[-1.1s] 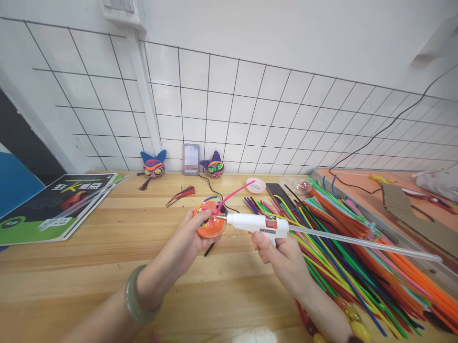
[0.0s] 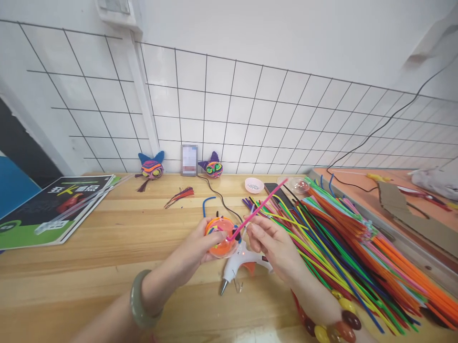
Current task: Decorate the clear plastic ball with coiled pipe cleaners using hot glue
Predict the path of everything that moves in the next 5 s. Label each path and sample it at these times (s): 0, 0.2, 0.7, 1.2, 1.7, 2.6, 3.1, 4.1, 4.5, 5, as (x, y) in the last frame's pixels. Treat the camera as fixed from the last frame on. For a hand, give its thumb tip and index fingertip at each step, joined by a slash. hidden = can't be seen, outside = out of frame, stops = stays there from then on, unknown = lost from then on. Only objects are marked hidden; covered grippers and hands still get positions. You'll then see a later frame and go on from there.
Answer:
clear plastic ball decorated with pipe cleaners: (220, 237) (222, 239) (224, 242) (226, 246) (227, 247) (228, 245) stops
long pink pipe cleaner: (258, 209) (295, 224) (318, 227) (316, 221) (313, 218) (309, 211) (288, 204) (266, 203) (267, 203) (270, 204)
left hand: (231, 232)/(227, 224) (233, 233)/(229, 227) (235, 236)/(233, 230) (238, 244)/(233, 233) (238, 239)/(235, 238) (243, 264)/(232, 230) (247, 264)/(237, 237) (250, 266)/(237, 232) stops
right hand: (249, 226)/(242, 226) (245, 233)/(242, 236) (243, 239)/(238, 244) (241, 243)/(234, 247) (241, 247)/(236, 251) (241, 249)/(237, 254) (242, 243)/(238, 249) (244, 242)/(242, 243) (245, 240)/(244, 243) (248, 237)/(245, 238)

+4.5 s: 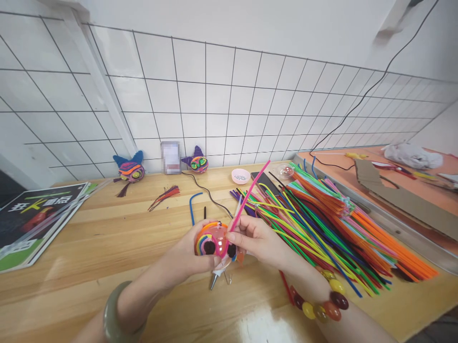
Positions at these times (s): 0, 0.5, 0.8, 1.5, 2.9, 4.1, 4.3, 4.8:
clear plastic ball decorated with pipe cleaners: (213, 242) (213, 240) (214, 240) (214, 237) (213, 234) stops
left hand: (230, 259)/(222, 226) (232, 258)/(221, 223) (232, 256)/(222, 223) (225, 254)/(218, 221) (224, 251)/(217, 217) (219, 250)/(213, 212) stops
right hand: (226, 235)/(228, 237) (229, 232)/(229, 232) (228, 232)/(228, 232) (229, 228)/(230, 229) (226, 233)/(230, 228) (227, 234)/(221, 229) stops

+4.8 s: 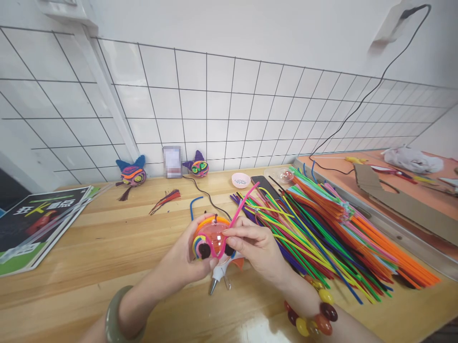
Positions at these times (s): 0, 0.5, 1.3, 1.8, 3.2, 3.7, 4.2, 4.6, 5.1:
clear plastic ball decorated with pipe cleaners: (212, 237) (212, 237) (209, 238) (210, 241) (192, 224) (193, 224) (191, 223) (187, 220) (184, 218)
long pink pipe cleaner: (242, 204) (240, 207) (238, 207) (260, 205) (212, 184) (219, 187) (218, 177) (207, 173) (202, 173)
white hot glue gun: (222, 266) (222, 266) (222, 266) (222, 266) (222, 266) (222, 266) (222, 266) (225, 257) (254, 224)
left hand: (221, 257)/(215, 216) (220, 255)/(213, 216) (224, 252)/(213, 227) (225, 255)/(215, 227) (207, 227)/(192, 208) (208, 229)/(193, 209) (204, 230)/(191, 207) (196, 227)/(186, 203) (192, 222)/(182, 200)
right hand: (227, 239)/(221, 234) (227, 239)/(220, 234) (219, 245)/(213, 240) (227, 229)/(229, 238) unknown

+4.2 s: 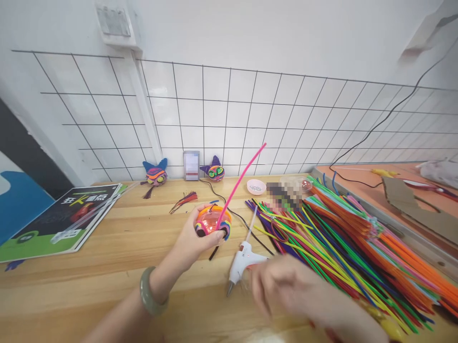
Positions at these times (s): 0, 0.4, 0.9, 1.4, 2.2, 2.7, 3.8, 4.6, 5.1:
clear plastic ball decorated with pipe cleaners: (213, 223) (209, 220) (206, 218) (215, 233) (231, 250) (233, 250) (221, 233) stops
long pink pipe cleaner: (239, 182) (228, 178) (224, 177) (244, 199) (291, 211) (274, 216) (251, 199) (246, 201) (247, 201)
white hot glue gun: (243, 261) (243, 260) (275, 230) (272, 236) (284, 234) (289, 232) (272, 242) stops
left hand: (226, 230)/(212, 209) (217, 227)/(207, 205) (214, 222)/(204, 202) (224, 235)/(217, 217) (244, 263)/(236, 236) (245, 260)/(235, 236) (237, 241)/(224, 221) stops

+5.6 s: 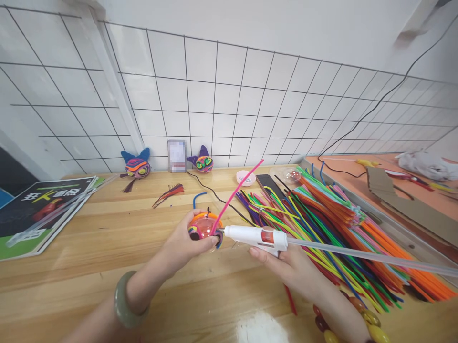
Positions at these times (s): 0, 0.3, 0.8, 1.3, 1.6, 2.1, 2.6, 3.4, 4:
clear plastic ball decorated with pipe cleaners: (205, 228) (205, 228) (201, 224) (190, 216) (202, 229) (214, 246) (214, 246) (214, 242) (215, 239)
long pink pipe cleaner: (234, 192) (236, 192) (226, 184) (215, 172) (231, 190) (290, 228) (286, 237) (228, 246) (229, 241)
white hot glue gun: (257, 237) (258, 236) (272, 220) (235, 262) (230, 275) stops
left hand: (222, 238)/(209, 214) (221, 238)/(209, 214) (214, 230)/(204, 210) (204, 218)/(194, 200) (214, 236)/(207, 213) (226, 264)/(221, 232) (226, 263)/(221, 231) (228, 254)/(219, 224) (230, 251)/(220, 223)
right hand: (250, 249)/(243, 247) (251, 247)/(243, 243) (270, 226)/(262, 245) (236, 256)/(251, 269) (247, 237)/(243, 235) (247, 245)/(232, 241) (245, 249)/(229, 243) (245, 247)/(230, 240) (246, 246)/(228, 237)

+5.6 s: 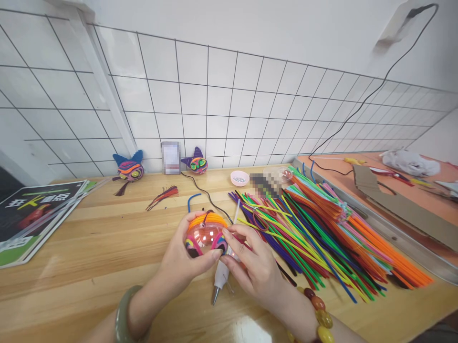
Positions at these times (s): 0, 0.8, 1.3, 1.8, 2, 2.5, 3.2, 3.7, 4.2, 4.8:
clear plastic ball decorated with pipe cleaners: (208, 235) (209, 234) (210, 235) (208, 235) (208, 236) (207, 237) (209, 239) (206, 240) (199, 231) (196, 233)
long pink pipe cleaner: (218, 238) (217, 239) (217, 239) (230, 235) (230, 234) (231, 238) (232, 237) (231, 240) (235, 213) (223, 199)
left hand: (221, 247)/(205, 216) (210, 244)/(206, 215) (195, 221)/(208, 212) (221, 245)/(208, 219) (221, 245)/(207, 219) (221, 242)/(207, 219) (215, 237)/(211, 215) (218, 244)/(211, 222) (205, 229)/(199, 211) (198, 220)/(197, 214)
right hand: (228, 256)/(221, 231) (229, 255)/(223, 230) (228, 255)/(221, 231) (226, 256)/(219, 233) (225, 256)/(217, 234) (225, 258)/(215, 236) (226, 258)/(217, 235) (223, 261)/(213, 239) (235, 265)/(230, 248) (227, 255)/(220, 237)

